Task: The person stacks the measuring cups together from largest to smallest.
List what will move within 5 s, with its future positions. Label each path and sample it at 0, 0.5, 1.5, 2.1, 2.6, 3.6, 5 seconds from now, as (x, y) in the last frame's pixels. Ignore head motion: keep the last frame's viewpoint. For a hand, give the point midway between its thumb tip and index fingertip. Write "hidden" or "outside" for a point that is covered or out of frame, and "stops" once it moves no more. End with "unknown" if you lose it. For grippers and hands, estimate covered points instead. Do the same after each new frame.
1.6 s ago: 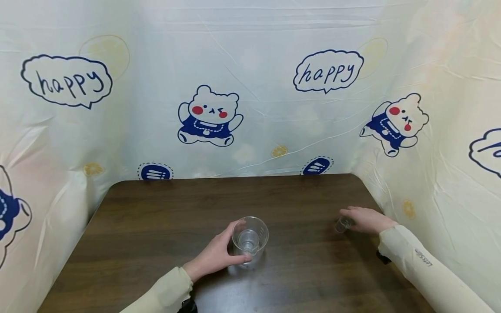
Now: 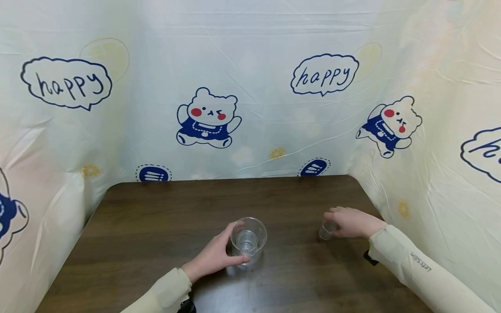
small clear plastic measuring cup: (327, 230) (323, 228) (307, 221) (289, 220) (277, 221) (253, 228) (247, 237)
right hand: (322, 232) (318, 228) (301, 221) (285, 221) (271, 221) (248, 231) (239, 238)

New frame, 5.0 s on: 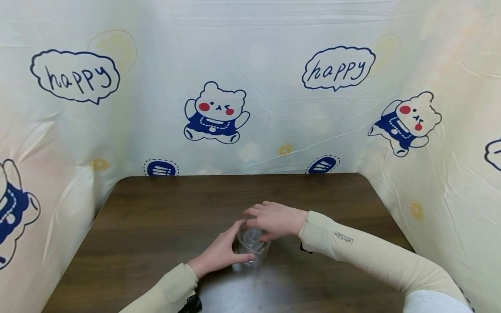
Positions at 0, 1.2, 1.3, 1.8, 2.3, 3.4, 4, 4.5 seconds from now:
right hand: (246, 236) (244, 231) (244, 231) (253, 228) (263, 223) (276, 214) (275, 217) (277, 218)

